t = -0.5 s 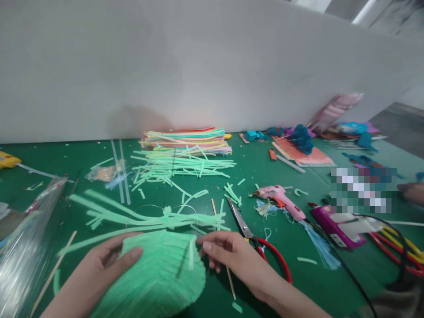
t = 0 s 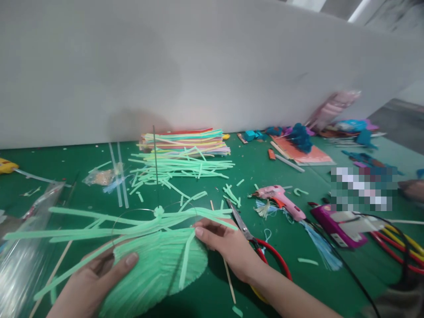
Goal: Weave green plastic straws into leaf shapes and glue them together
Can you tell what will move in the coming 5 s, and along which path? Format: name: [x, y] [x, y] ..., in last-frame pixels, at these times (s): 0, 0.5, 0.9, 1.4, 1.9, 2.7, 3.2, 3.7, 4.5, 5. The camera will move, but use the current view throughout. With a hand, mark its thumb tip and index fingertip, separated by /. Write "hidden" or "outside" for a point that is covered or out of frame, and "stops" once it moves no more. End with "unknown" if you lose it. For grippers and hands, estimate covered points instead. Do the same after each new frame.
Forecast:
green woven pipe-cleaner leaf: [159, 261] [167, 259] [165, 273] [167, 281] [163, 279] [163, 274] [175, 249] [171, 249] [170, 267] [164, 276]
left hand: [135, 246]/[131, 239] [148, 249]/[143, 237] [152, 252]/[151, 242] [156, 259]/[154, 249] [154, 256]/[154, 243] [154, 252]/[150, 240] [148, 245]/[148, 241] [146, 242]/[144, 244] [156, 247]/[153, 246] [156, 248]/[154, 250]
right hand: [195, 230]/[194, 229] [198, 230]/[198, 234] [187, 258]/[184, 241] [184, 260]/[181, 252] [191, 256]/[184, 242] [192, 236]/[191, 237] [205, 217]/[204, 221] [202, 219]/[202, 222] [186, 233]/[186, 238] [185, 240]/[181, 243]

